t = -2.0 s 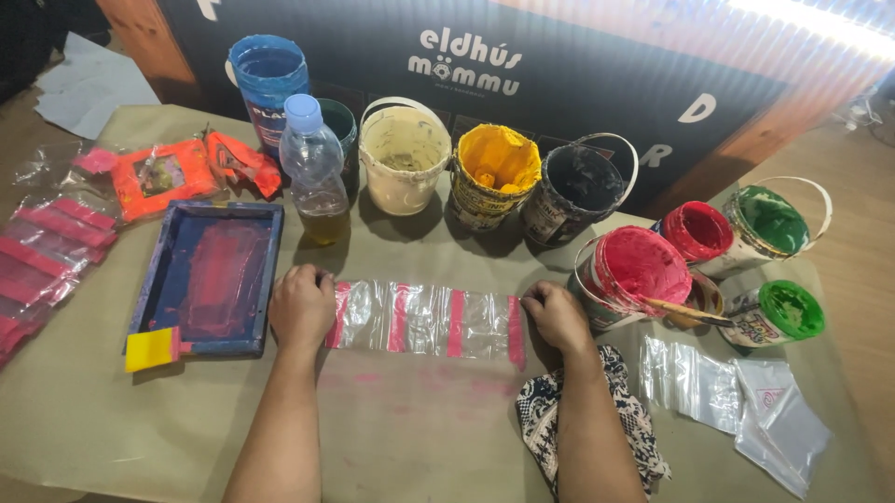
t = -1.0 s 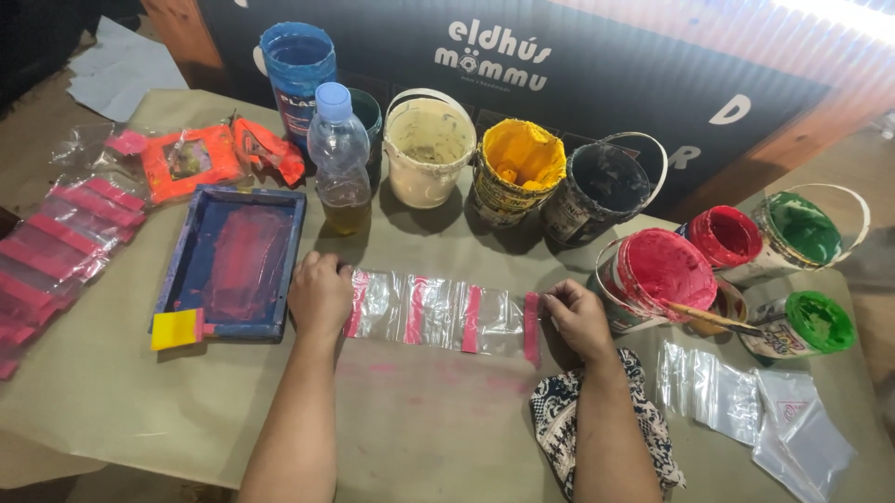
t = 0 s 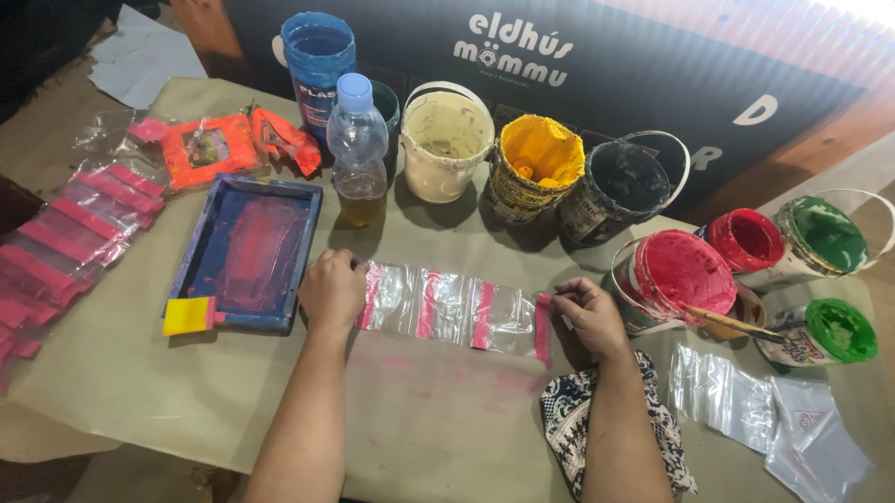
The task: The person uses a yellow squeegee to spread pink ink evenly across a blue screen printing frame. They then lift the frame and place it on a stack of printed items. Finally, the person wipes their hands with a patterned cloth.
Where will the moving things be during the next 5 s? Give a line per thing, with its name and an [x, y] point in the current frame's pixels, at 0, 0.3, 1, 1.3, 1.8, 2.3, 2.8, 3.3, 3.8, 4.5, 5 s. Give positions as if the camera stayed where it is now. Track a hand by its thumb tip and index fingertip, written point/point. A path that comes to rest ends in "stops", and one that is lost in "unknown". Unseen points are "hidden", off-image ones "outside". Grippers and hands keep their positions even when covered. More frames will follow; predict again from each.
clear plastic bag strip with pink stripes: [454, 310] [456, 309] [451, 308] [451, 308] [454, 307] [453, 309] [449, 313] [344, 372] [257, 399] [61, 265] [51, 233]
left hand: [362, 268]/[355, 266] [357, 266]/[354, 267] [356, 262]/[353, 261] [351, 260]/[350, 258] [350, 270]/[350, 254] [351, 275]/[352, 255] [332, 283]/[335, 260] [194, 416]/[191, 385] [68, 498]/[68, 452] outside outside
right hand: [551, 301]/[551, 288] [550, 299]/[550, 287] [550, 314]/[549, 290] [549, 318]/[543, 293] [552, 323]/[548, 293] [554, 323]/[550, 295] [550, 305]/[547, 282] [454, 315]/[446, 288] [377, 309]/[369, 303] [188, 161]/[172, 154] [183, 150]/[167, 148]

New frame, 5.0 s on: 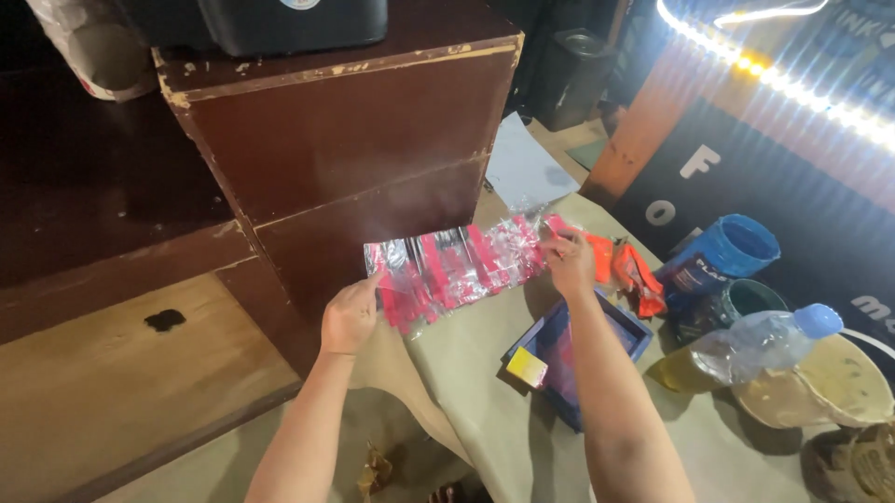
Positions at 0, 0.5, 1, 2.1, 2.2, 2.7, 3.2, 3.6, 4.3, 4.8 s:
clear plastic bag strip with pink stripes: [454, 261] [465, 275] [477, 268] stops
left hand: [365, 292]/[380, 278] [371, 285]/[383, 272] [380, 309]/[395, 294] outside outside outside [697, 448]/[703, 444] [697, 451]/[693, 444] outside/[719, 471] [723, 475]/[710, 440]
right hand: [549, 251]/[541, 246] [551, 249]/[545, 242] [555, 263]/[546, 254] outside outside outside [659, 482]/[681, 450] outside outside outside/[665, 469]

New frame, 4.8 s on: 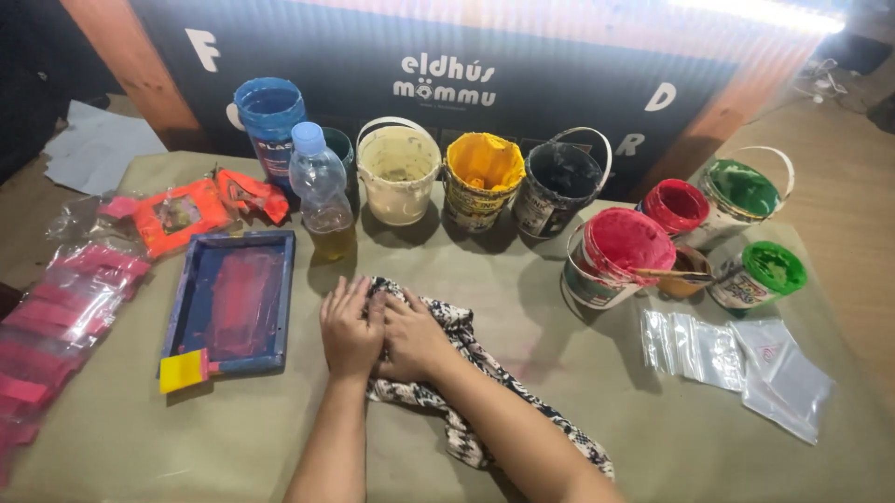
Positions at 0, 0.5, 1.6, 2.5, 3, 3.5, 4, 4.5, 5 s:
black and white patterned cloth: [441, 366] [547, 350] [472, 397] [450, 334] [440, 327] [459, 341] [458, 347] [446, 339] [444, 341]
left hand: [386, 295]/[369, 278] [374, 292]/[365, 282] [369, 290]/[364, 282] [397, 262]/[386, 264] [399, 265]/[408, 265] [463, 288]/[461, 281] [464, 319]/[467, 328] [382, 272]/[383, 257] [405, 268]/[407, 270]
right hand: [366, 366]/[362, 326] [500, 312]/[513, 279] [402, 428]/[374, 392] [406, 309]/[401, 265] [505, 236]/[454, 229] [528, 240]/[465, 214] [558, 240]/[512, 206] [396, 316]/[421, 303] [396, 322]/[413, 315]

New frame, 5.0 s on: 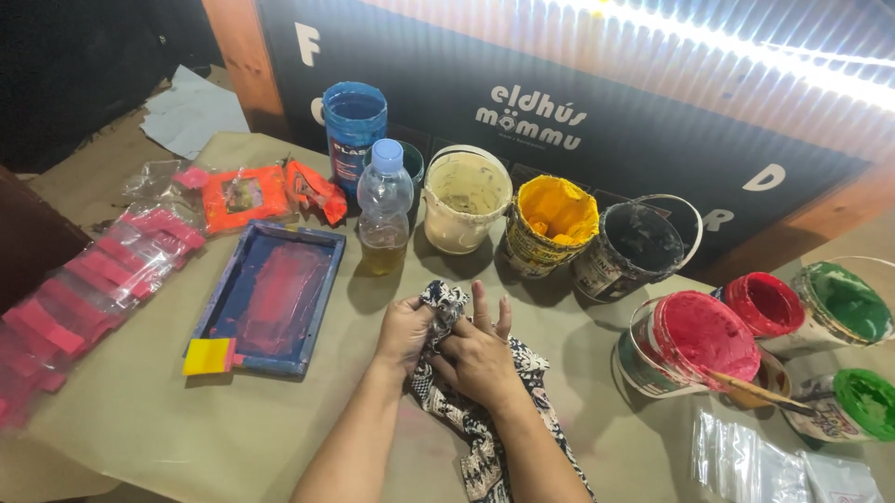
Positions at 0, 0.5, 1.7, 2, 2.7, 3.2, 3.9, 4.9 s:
left hand: [447, 300]/[449, 303] [440, 291]/[449, 297] [450, 312]/[456, 317] [438, 301]/[454, 308] [454, 315]/[463, 326] [443, 311]/[445, 330] [432, 337]/[419, 339] [437, 325]/[437, 335]
right hand: [424, 355]/[443, 351] [435, 357]/[451, 361] [428, 370]/[462, 373] [429, 372]/[462, 372] [439, 371]/[463, 373] [432, 366]/[464, 369] [431, 388]/[459, 381] [430, 386]/[458, 379]

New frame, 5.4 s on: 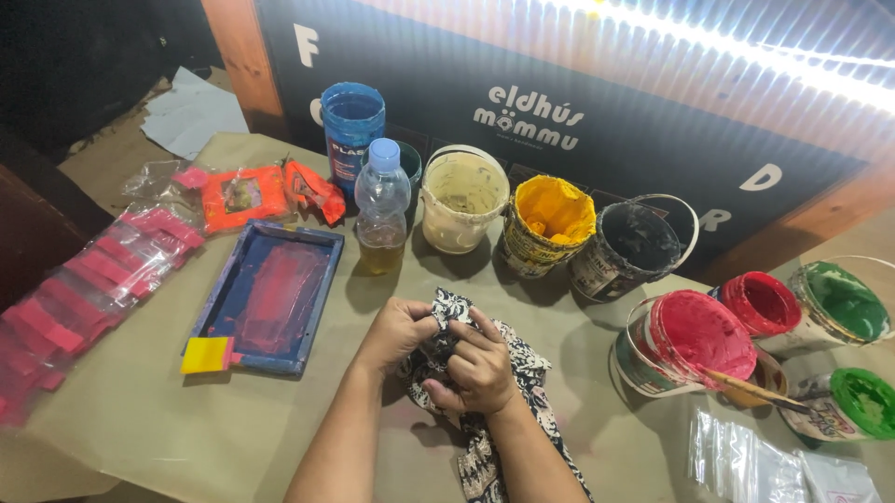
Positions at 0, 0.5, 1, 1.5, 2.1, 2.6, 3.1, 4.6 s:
black and white patterned cloth: [475, 387] [483, 388] [469, 383] [470, 386] [470, 387] [471, 384] [470, 388] [494, 387]
left hand: [438, 325]/[437, 334] [438, 312]/[450, 304] [491, 338]/[497, 342] [481, 320]/[491, 327] [480, 335]/[480, 331] [487, 333]/[490, 330] [501, 344]/[495, 339] [432, 323]/[443, 322]
right hand: [427, 379]/[459, 376] [471, 347]/[460, 378] [547, 306]/[531, 338] [551, 305]/[535, 338] [545, 306]/[532, 339] [551, 307]/[537, 340] [557, 306]/[538, 338] [412, 367]/[437, 378]

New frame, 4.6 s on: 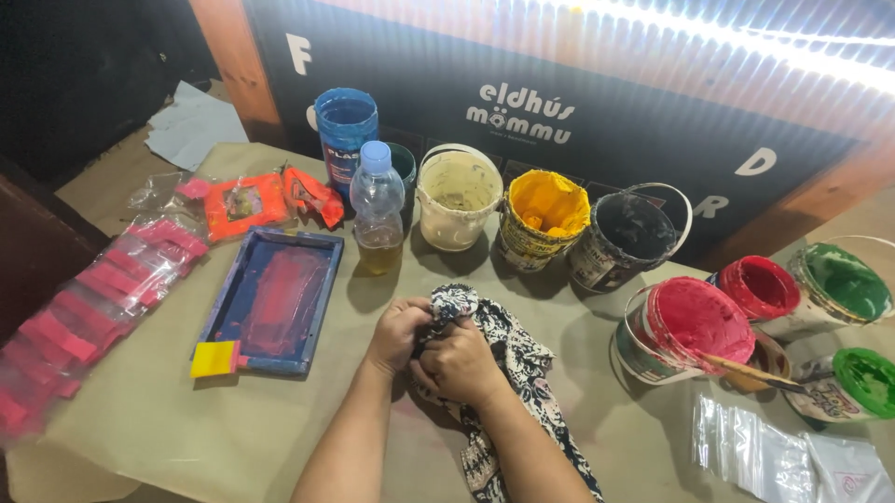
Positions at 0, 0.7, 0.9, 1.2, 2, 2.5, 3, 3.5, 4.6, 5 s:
black and white patterned cloth: [492, 380] [502, 383] [501, 381] [471, 382] [469, 385] [472, 387] [471, 386] [476, 393] [476, 389] [472, 384]
left hand: [430, 320]/[441, 319] [444, 330]/[435, 336] [443, 316]/[445, 322] [414, 277]/[430, 287] [497, 354]/[481, 295] [492, 362]/[495, 292] [472, 342]/[478, 279] [471, 370]/[452, 280] [509, 391]/[486, 291] [513, 395]/[494, 313]
right hand: [410, 363]/[435, 373] [415, 374]/[423, 378] [406, 374]/[414, 369] [433, 329]/[436, 298] [485, 288]/[486, 286] [486, 294]/[486, 310] [495, 288]/[486, 298] [445, 318]/[462, 311] [508, 288]/[499, 288] [482, 306]/[487, 291]

